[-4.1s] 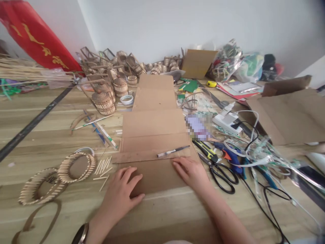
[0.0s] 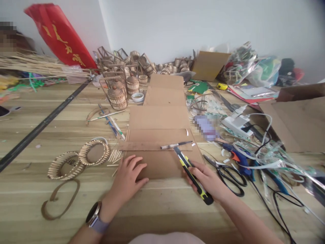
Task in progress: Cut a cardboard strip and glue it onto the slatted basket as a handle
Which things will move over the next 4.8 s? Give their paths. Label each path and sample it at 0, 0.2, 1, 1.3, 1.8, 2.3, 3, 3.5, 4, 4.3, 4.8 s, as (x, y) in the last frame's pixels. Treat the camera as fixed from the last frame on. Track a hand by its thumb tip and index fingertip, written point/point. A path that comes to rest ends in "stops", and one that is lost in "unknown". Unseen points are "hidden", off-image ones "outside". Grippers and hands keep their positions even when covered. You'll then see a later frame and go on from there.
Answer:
black and yellow utility knife: (193, 176) (195, 179) (189, 178) (191, 177) (178, 169) (174, 171) (172, 172) (186, 169) stops
left hand: (144, 176)/(145, 166) (144, 176)/(145, 165) (144, 164)/(146, 161) (145, 165)/(148, 162) (152, 155)/(156, 148) (160, 155)/(161, 144) stops
right hand: (186, 168)/(186, 173) (186, 169)/(187, 173) (178, 172)/(177, 170) (180, 172)/(177, 169) (175, 172)/(173, 173) (173, 172)/(170, 173) (172, 171)/(171, 171) (181, 175)/(173, 174) (178, 175)/(171, 173) (177, 177)/(170, 173) (179, 174)/(171, 173)

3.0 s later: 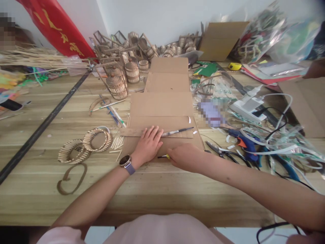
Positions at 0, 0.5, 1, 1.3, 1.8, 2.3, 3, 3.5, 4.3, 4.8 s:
black and yellow utility knife: (172, 157) (186, 155) (186, 155) (187, 155) (186, 155) (186, 156) (187, 157) (189, 157) (178, 157) (172, 157)
right hand: (172, 157)/(172, 157) (181, 160)/(174, 160) (178, 160)/(172, 158) (178, 162)/(171, 159) (179, 159)/(172, 159) (180, 159)/(174, 160) (182, 159)/(175, 160) (183, 158)/(178, 160) (188, 158)/(184, 159) (183, 158)/(177, 158)

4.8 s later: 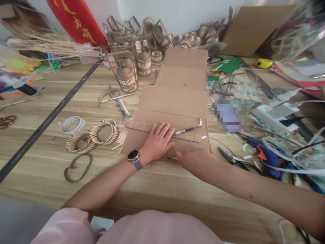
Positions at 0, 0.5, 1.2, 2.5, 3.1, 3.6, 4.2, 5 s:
black and yellow utility knife: (178, 159) (175, 158) (180, 160) (187, 161) (195, 164) (199, 165) (208, 167) (217, 170)
right hand: (190, 162)/(184, 161) (191, 162)/(182, 160) (194, 162)/(186, 162) (202, 161)/(194, 163) (210, 164)/(199, 163) (215, 165)/(204, 163) (225, 166)/(210, 163) (236, 168)/(221, 166)

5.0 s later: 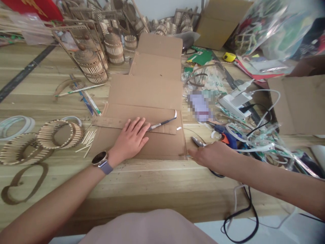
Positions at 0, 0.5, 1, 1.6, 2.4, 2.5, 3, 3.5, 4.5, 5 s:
black and yellow utility knife: (190, 157) (193, 156) (182, 156) (166, 155) (145, 153) (145, 153) (147, 154) (163, 155) (191, 158) (195, 158)
left hand: (147, 137)/(149, 125) (147, 137)/(149, 125) (147, 137)/(148, 125) (140, 130)/(142, 117) (133, 125)/(139, 118) (133, 125)/(139, 118) (135, 128)/(140, 119) stops

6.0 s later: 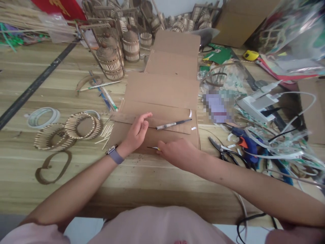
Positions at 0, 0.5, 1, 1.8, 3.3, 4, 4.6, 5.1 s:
black and yellow utility knife: (157, 149) (154, 150) (154, 151) (166, 152) (189, 160) (204, 156) (161, 157) (158, 155)
flattened brown cardboard sheet: (162, 94) (162, 94) (162, 94) (162, 94) (162, 94) (171, 97) stops
black and white pen: (174, 124) (174, 124) (174, 124) (174, 124) (174, 124) (185, 124) (191, 124) (191, 124)
clear plastic ruler: (141, 121) (141, 121) (141, 121) (141, 121) (141, 121) (151, 122) (157, 126) (158, 126)
left hand: (147, 121)/(152, 115) (146, 121)/(151, 115) (147, 120)/(152, 115) (149, 123)/(154, 116) (112, 125)/(112, 120) (124, 130)/(127, 130) (156, 132)/(157, 120) (159, 136)/(160, 122)
right hand: (160, 152)/(165, 151) (164, 152)/(162, 151) (172, 153)/(165, 154) (185, 156)/(174, 155) (196, 158)/(187, 153) (204, 157)/(202, 152) (161, 160)/(166, 154) (159, 157)/(162, 152)

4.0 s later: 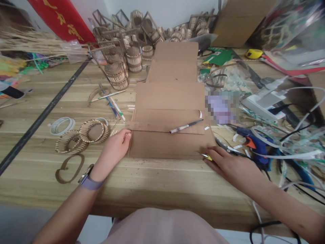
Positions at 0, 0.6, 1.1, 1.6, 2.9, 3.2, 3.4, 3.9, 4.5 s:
black and yellow utility knife: (208, 158) (165, 159) (161, 157) (160, 157) (155, 157) (157, 157) (158, 157) (163, 157) (172, 156)
clear plastic ruler: (153, 126) (160, 129) stops
left hand: (129, 134)/(132, 134) (159, 135)/(159, 124) (162, 139)/(162, 126) stops
right hand: (208, 158)/(207, 154) (164, 162)/(169, 156) (163, 159)/(165, 154) (163, 159)/(165, 154) (170, 157)/(161, 158) unknown

